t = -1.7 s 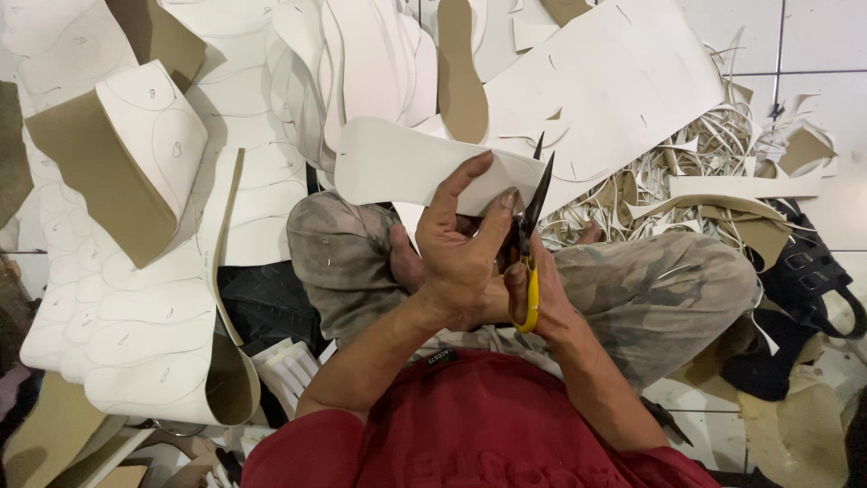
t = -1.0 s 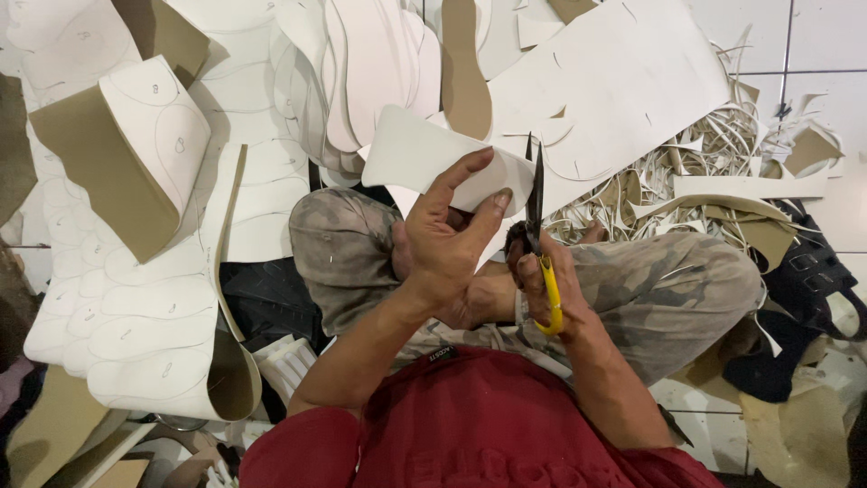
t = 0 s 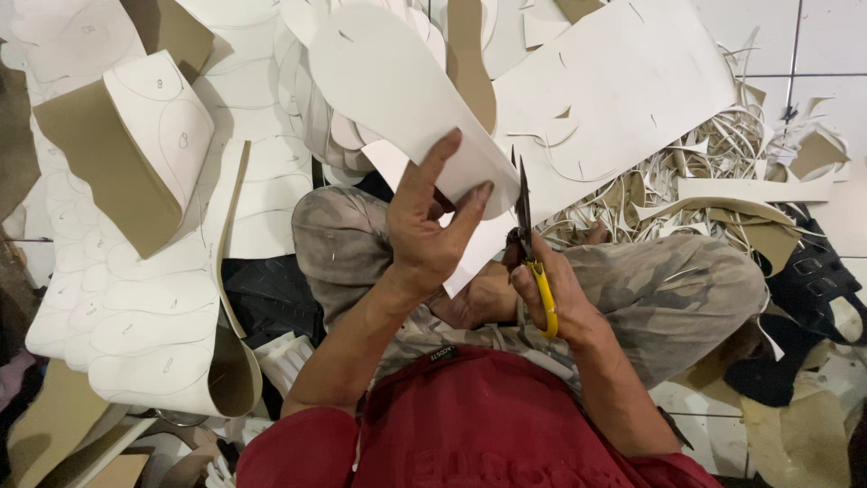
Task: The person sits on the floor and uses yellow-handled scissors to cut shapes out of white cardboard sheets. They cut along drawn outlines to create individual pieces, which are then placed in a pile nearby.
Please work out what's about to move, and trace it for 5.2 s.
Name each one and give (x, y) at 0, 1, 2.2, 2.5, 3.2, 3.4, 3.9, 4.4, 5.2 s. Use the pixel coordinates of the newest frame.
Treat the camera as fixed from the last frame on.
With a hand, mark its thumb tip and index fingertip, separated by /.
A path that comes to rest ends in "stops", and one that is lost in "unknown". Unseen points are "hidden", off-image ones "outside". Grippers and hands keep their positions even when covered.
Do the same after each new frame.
yellow-handled scissors: (528, 247) (531, 252) (523, 253) (524, 255) (580, 222) (591, 217) (561, 215) (555, 207) (559, 198)
white insole cutout: (413, 111) (440, 122) (439, 131) (444, 133) (455, 158) (434, 117) (334, 54) (332, 51) (332, 71)
left hand: (482, 191)/(451, 137) (475, 195)/(457, 139) (477, 194)/(462, 135) (481, 200)/(466, 146) (457, 201)/(464, 158) (431, 184)/(445, 149) (357, 94)/(318, 52) (369, 101)/(336, 51) (486, 145)/(482, 105)
right hand: (521, 263)/(509, 265) (522, 261)/(521, 273) (510, 274)/(502, 271) (517, 265)/(509, 275) (577, 225)/(554, 249) (589, 218)/(561, 242) (551, 211)/(544, 237) (545, 206)/(537, 237) (555, 195)/(537, 220)

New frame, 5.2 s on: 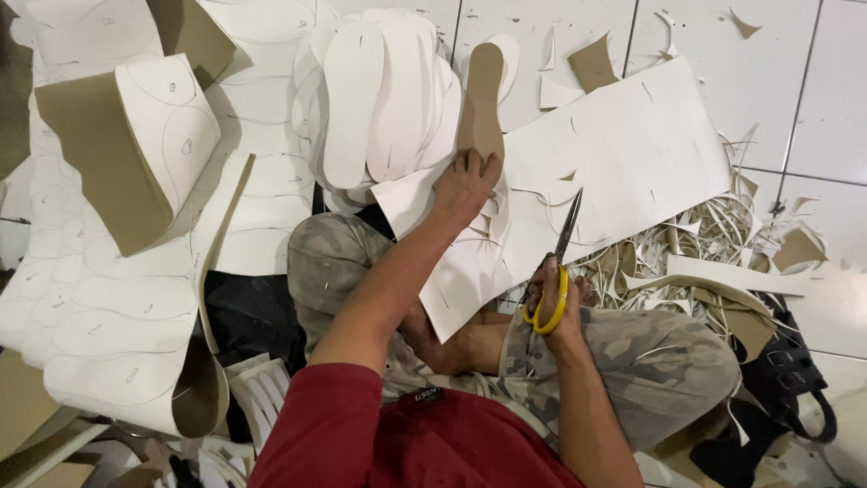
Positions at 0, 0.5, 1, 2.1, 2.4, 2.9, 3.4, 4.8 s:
yellow-handled scissors: (557, 263) (562, 265) (560, 268) (587, 274) (613, 286) (565, 285) (497, 368) (514, 340)
tan-backed white insole cutout: (481, 111) (472, 104) (320, 94) (339, 112) stops
large white cardboard sheet: (562, 183) (562, 183) (562, 183) (574, 184) (624, 170) (551, 167) (535, 150) (527, 178)
left hand: (491, 194)/(493, 156) (469, 180)/(496, 140) (330, 168)/(323, 137) (464, 273)/(447, 248) (528, 322)/(562, 306) (443, 218)/(432, 148) (440, 205)/(436, 123) (474, 261)/(466, 182)
right hand: (554, 260)/(532, 280) (560, 261)/(534, 280) (557, 263)/(533, 284) (574, 270)/(555, 283) (607, 280)/(580, 285) (547, 287)/(542, 304) (492, 390)/(477, 377) (504, 358)/(494, 330)

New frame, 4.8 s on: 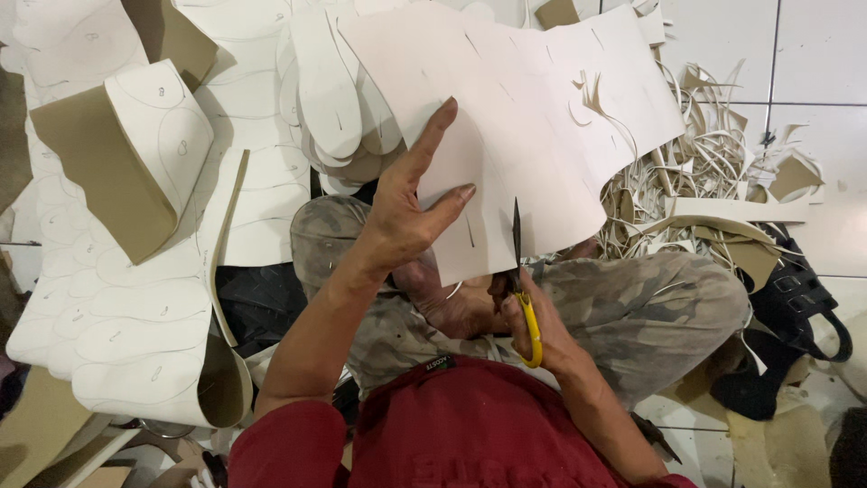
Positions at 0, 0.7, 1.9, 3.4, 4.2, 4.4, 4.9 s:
yellow-handled scissors: (519, 281) (504, 290) (501, 278) (501, 276) (499, 251) (496, 247) (524, 253)
large white cardboard sheet: (515, 133) (523, 133) (518, 157) (520, 157) (541, 132) stops
left hand: (468, 189)/(450, 108) (448, 198)/(461, 128) (447, 208)/(434, 131) (433, 197)/(416, 136) (457, 238)/(449, 173) (449, 238)/(442, 174) (438, 214)/(421, 159)
right hand: (511, 297)/(499, 276) (510, 305)/(485, 328) (488, 279)/(487, 303) (490, 283)/(474, 294) (496, 262)/(479, 290) (495, 241)/(476, 264) (494, 285)/(481, 268)

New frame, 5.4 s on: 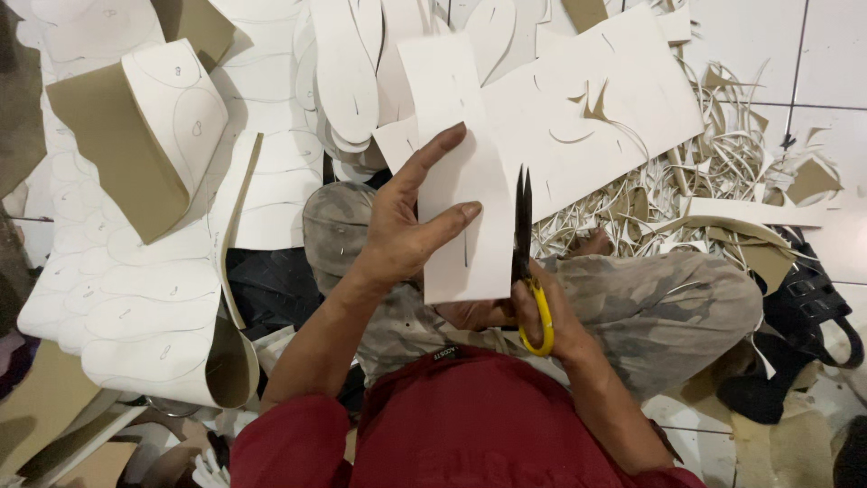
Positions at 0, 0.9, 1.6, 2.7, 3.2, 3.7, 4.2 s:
white cardboard strip with insole outline: (461, 169) (461, 161) (464, 182) (476, 189) (475, 185) (484, 195) (483, 241)
left hand: (476, 207)/(453, 131) (481, 211)/(474, 150) (478, 204)/(467, 134) (487, 214)/(479, 148) (486, 212)/(476, 144) (496, 217)/(490, 149) (477, 203)/(478, 147)
right hand: (519, 281)/(500, 276) (511, 273)/(504, 284) (516, 291)/(495, 270) (520, 281)/(501, 269) (514, 289)/(495, 259) (522, 282)/(514, 285) (516, 278)/(507, 275)

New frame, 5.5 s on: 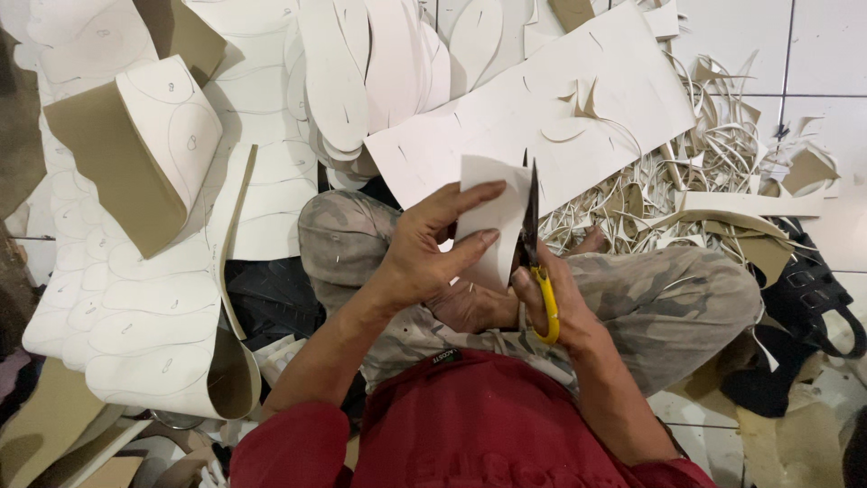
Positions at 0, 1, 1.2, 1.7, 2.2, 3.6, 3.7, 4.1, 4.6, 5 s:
yellow-handled scissors: (531, 249) (545, 253) (551, 258) (584, 240) (570, 226) (543, 245) (545, 244) (548, 246) (549, 250) (543, 252)
white cardboard strip with insole outline: (490, 224) (474, 237) (471, 238) (433, 197) (509, 222) (506, 164) (507, 164) (505, 166) (492, 159) (474, 149)
left hand: (496, 235)/(500, 184) (480, 243)/(494, 198) (478, 244)/(498, 200) (429, 175)/(386, 111) (520, 254)/(519, 199) (545, 196)/(508, 174) (546, 201)/(510, 180) (548, 204)/(513, 182) (529, 199)/(501, 170) (514, 193)/(494, 154)
right hand: (511, 265)/(501, 252) (538, 266)/(532, 274) (547, 275)/(543, 280) (576, 251)/(562, 273) (568, 234)/(545, 241) (510, 265)/(513, 243) (516, 261)/(513, 234) (528, 263)/(528, 234) (547, 260)/(531, 281) (533, 269)/(515, 277)

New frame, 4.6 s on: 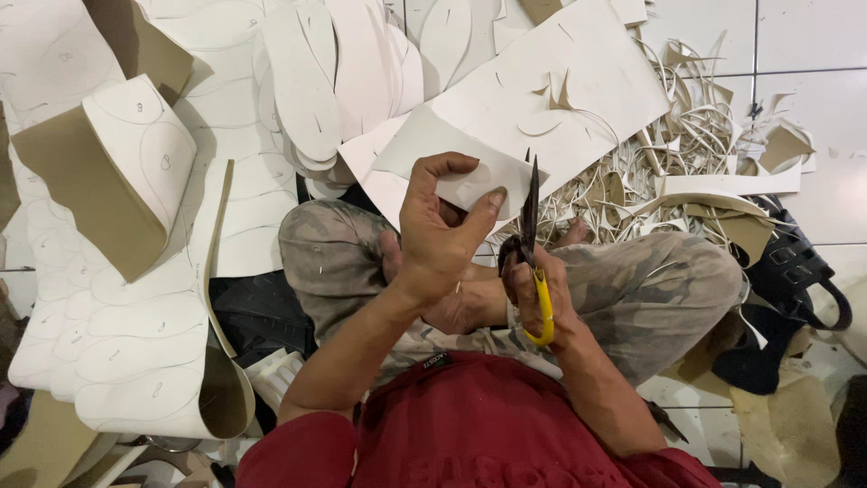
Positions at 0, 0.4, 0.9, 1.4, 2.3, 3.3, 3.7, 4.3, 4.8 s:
yellow-handled scissors: (527, 248) (520, 251) (526, 249) (523, 254) (509, 265) (528, 259) (533, 259) (533, 325) (529, 253)
white cardboard strip with insole outline: (458, 163) (438, 154) (438, 150) (434, 143) (441, 135) (460, 161) (464, 163) (465, 173) (476, 191)
left hand: (497, 201)/(468, 174) (481, 196)/(458, 158) (484, 204)/(464, 148) (474, 207)/(463, 142) (464, 207)/(449, 136) (475, 204)/(470, 139) (479, 210)/(473, 148) (473, 202)/(457, 138) (479, 208)/(478, 159)
right hand: (525, 259)/(511, 280) (511, 269)/(494, 277) (520, 263)/(507, 272) (516, 269)/(511, 279) (494, 274)/(473, 236) (535, 279)/(511, 262) (519, 280)/(493, 259) (518, 271)/(500, 267) (515, 255)/(502, 267)

